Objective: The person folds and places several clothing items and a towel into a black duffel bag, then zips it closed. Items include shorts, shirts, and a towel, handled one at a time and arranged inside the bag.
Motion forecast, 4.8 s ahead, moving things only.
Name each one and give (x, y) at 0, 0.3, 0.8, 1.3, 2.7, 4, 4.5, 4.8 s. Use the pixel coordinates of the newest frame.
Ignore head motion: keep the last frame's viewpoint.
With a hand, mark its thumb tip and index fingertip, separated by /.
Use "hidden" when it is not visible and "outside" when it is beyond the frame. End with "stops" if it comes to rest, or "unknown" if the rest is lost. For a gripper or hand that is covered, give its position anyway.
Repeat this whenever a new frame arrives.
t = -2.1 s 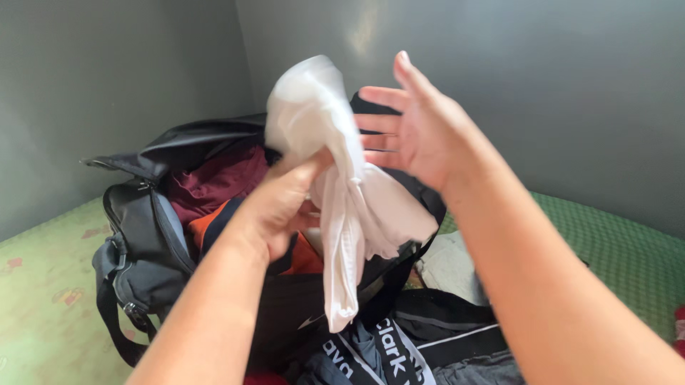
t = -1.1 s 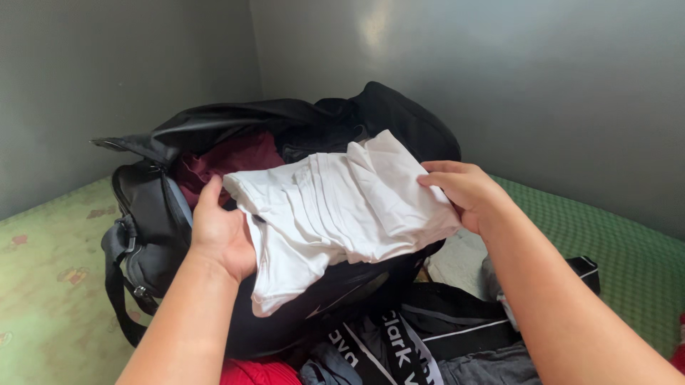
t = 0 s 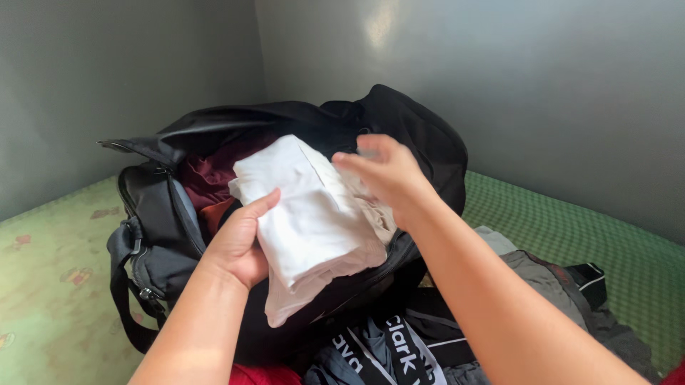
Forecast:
white T-shirt: (307, 219) (317, 200) (316, 40) (242, 184) (221, 201) (270, 209) stops
pale blue towel: (495, 241) (495, 241) (495, 241) (495, 241) (495, 241) (495, 241) (495, 241) (520, 253)
black duffel bag: (289, 235) (289, 235) (294, 237) (297, 236) (289, 231) (302, 230) stops
left hand: (280, 191)/(301, 188) (283, 176)/(305, 175) (213, 188)/(183, 171) (183, 240)/(139, 189) (174, 233)/(171, 177) (329, 189)/(316, 166) (430, 249)/(425, 234) (417, 255)/(413, 241)
right hand: (337, 159)/(346, 149) (329, 186)/(323, 188) (344, 81)/(350, 28) (302, 201)/(264, 177) (228, 248)/(208, 215) (476, 198)/(471, 193) (444, 305)/(446, 272) (444, 297)/(464, 255)

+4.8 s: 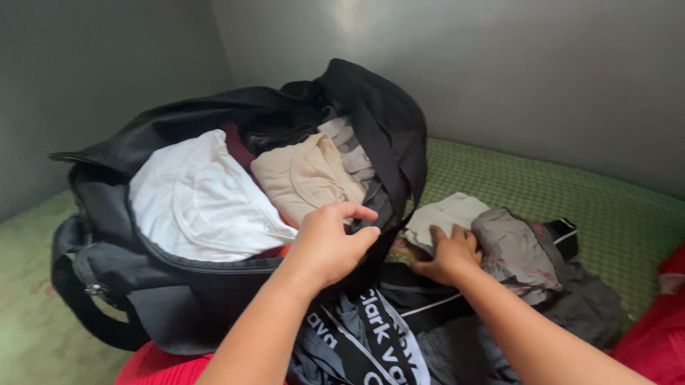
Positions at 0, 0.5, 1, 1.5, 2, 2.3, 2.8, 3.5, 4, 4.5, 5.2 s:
pale blue towel: (444, 217) (473, 212) (455, 127) (339, 211) (304, 210) (350, 93) (296, 134) (282, 173) (299, 177) (253, 160) (253, 160)
black briefs with gray stripe: (417, 287) (417, 287) (417, 287) (417, 287) (417, 287) (417, 287) (417, 287) (417, 287) (417, 287) (424, 284) (351, 162)
left hand: (374, 231)/(370, 217) (370, 222)/(372, 211) (345, 128)/(335, 115) (314, 145)/(331, 146) (287, 111)/(287, 100) (259, 89)/(258, 84) (283, 114)/(278, 122) (325, 175)/(301, 148) (320, 191)/(305, 160) (398, 193)/(406, 184) (305, 37)/(300, 49)
right hand: (418, 269)/(435, 225) (477, 201)/(477, 193) (485, 23)/(443, 20) (417, 113)/(412, 117) (337, 134)/(337, 142) (371, 43)/(356, 30) (319, 105)/(314, 99) (314, 170)/(321, 134) (410, 158)/(403, 162) (428, 281)/(426, 265) (414, 187)/(408, 188)

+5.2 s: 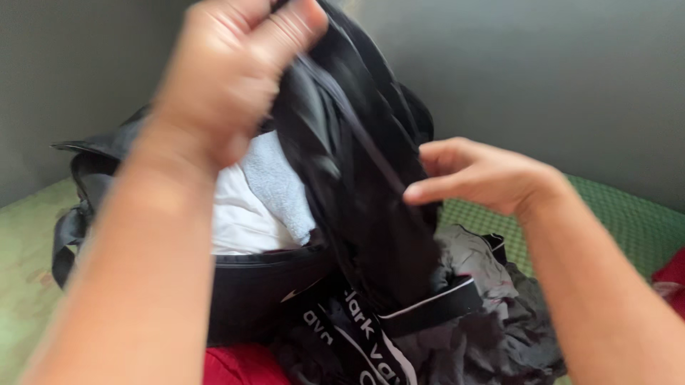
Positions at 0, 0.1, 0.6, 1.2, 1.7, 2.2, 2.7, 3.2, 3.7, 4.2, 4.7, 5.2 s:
black briefs with gray stripe: (359, 150) (316, 145) (280, 177) (313, 200) (229, 122) (284, 144) (314, 137) (338, 149) (348, 112) (390, 146) (384, 158) (366, 147)
left hand: (320, 29)/(313, 42) outside (182, 95)/(187, 101) (348, 133)/(367, 129) (183, 110)/(301, 90) (271, 123)/(294, 121) (305, 133)/(313, 122) (329, 144)/(315, 119) (332, 105)/(327, 73) (394, 149)/(377, 98) (386, 173)/(380, 132) (374, 182)/(390, 175)
right hand: (415, 183)/(409, 184) (403, 186)/(398, 187) (371, 110)/(374, 112) (373, 116)/(359, 127) (265, 81)/(255, 81) (351, 101)/(356, 82) (346, 121)/(349, 111) (375, 103)/(376, 105) (425, 142)/(430, 117) (430, 142)/(431, 121) (423, 145)/(427, 127) (402, 251)/(406, 232)

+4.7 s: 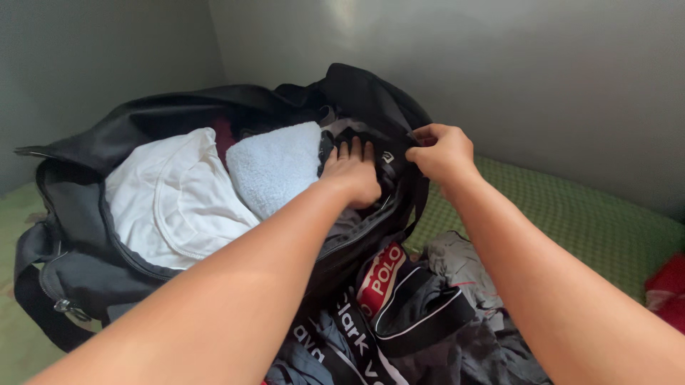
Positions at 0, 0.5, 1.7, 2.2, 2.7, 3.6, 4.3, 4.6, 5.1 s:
black briefs with gray stripe: (369, 166) (341, 176) stops
navy boxers with red POLO waistband: (382, 276) (374, 279) (399, 271) (303, 208) (390, 109) (339, 214) (262, 226) (219, 142) (262, 94)
left hand: (372, 181)/(365, 138) (359, 195)/(376, 187) (403, 186)/(405, 164) (257, 1)/(288, 28) outside (271, 130)/(295, 140) (328, 155)/(340, 164) (287, 98)/(294, 116) (279, 115)/(268, 127)
right hand: (410, 153)/(414, 134) (390, 263)/(393, 242) (448, 115)/(440, 72) (421, 135)/(404, 153) (494, 94)/(453, 123) (434, 105)/(398, 121) (383, 87)/(344, 115) (347, 94)/(331, 99) (314, 94)/(311, 99)

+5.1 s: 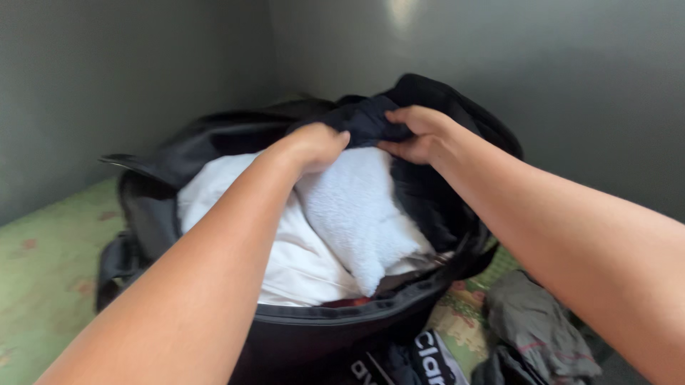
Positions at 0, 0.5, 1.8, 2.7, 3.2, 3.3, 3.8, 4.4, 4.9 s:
navy boxers with red POLO waistband: (362, 121) (366, 134) stops
gray boxers with Clark lettered waistband: (407, 361) (407, 361) (478, 229) (622, 269) (526, 234) (474, 247) (407, 180) (337, 155) (288, 75)
black duffel bag: (310, 251) (310, 251) (310, 251) (310, 251) (310, 251) (310, 251) (310, 251) (310, 251) (326, 245)
left hand: (349, 133)/(335, 143) (360, 160)/(356, 150) (517, 131)/(514, 143) (667, 308)/(639, 262) (392, 155)/(532, 190) (345, 157)/(475, 161) (355, 135)/(385, 138) (307, 123)/(325, 128) (208, 102)/(223, 119)
right hand: (387, 112)/(381, 116) (449, 155)/(443, 157) (495, 266)/(470, 226) (640, 151)/(605, 158) (535, 143)/(487, 118) (492, 163)/(444, 139) (444, 133)/(410, 135) (343, 133)/(335, 137) (318, 85)/(308, 48)

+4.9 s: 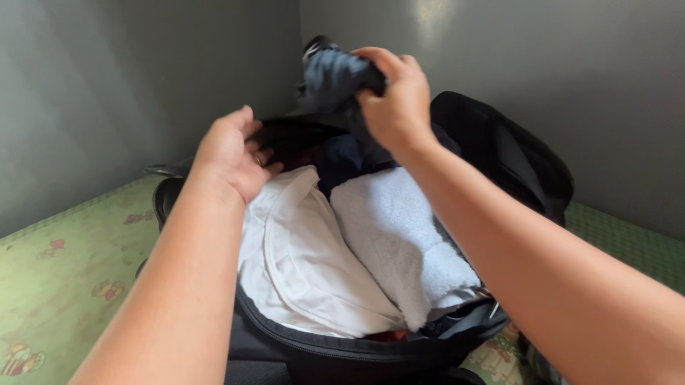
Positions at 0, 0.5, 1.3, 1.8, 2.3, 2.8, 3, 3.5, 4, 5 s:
gray boxers with Clark lettered waistband: (340, 83) (279, 162) (321, 166) stops
plain charcoal underwear: outside outside outside outside outside (602, 273) (564, 270) (508, 253) (490, 180) (486, 210)
black duffel bag: (359, 257) (358, 250) (347, 271) stops
left hand: (249, 107)/(259, 124) (243, 108)/(258, 115) (463, 264)/(478, 288) (490, 264)/(498, 277) (511, 241)/(514, 246) (594, 202)/(602, 221) (597, 190)/(604, 209) (493, 151)/(516, 158) (489, 150)/(475, 105) (487, 221)/(479, 195)
right hand: (364, 93)/(357, 55) (300, 167)/(299, 156) (496, 370)/(485, 364) outside (628, 351)/(552, 293) (649, 153)/(614, 160) (598, 178)/(563, 177) (505, 221)/(473, 233) (515, 158)/(506, 139) (514, 206)/(526, 186)

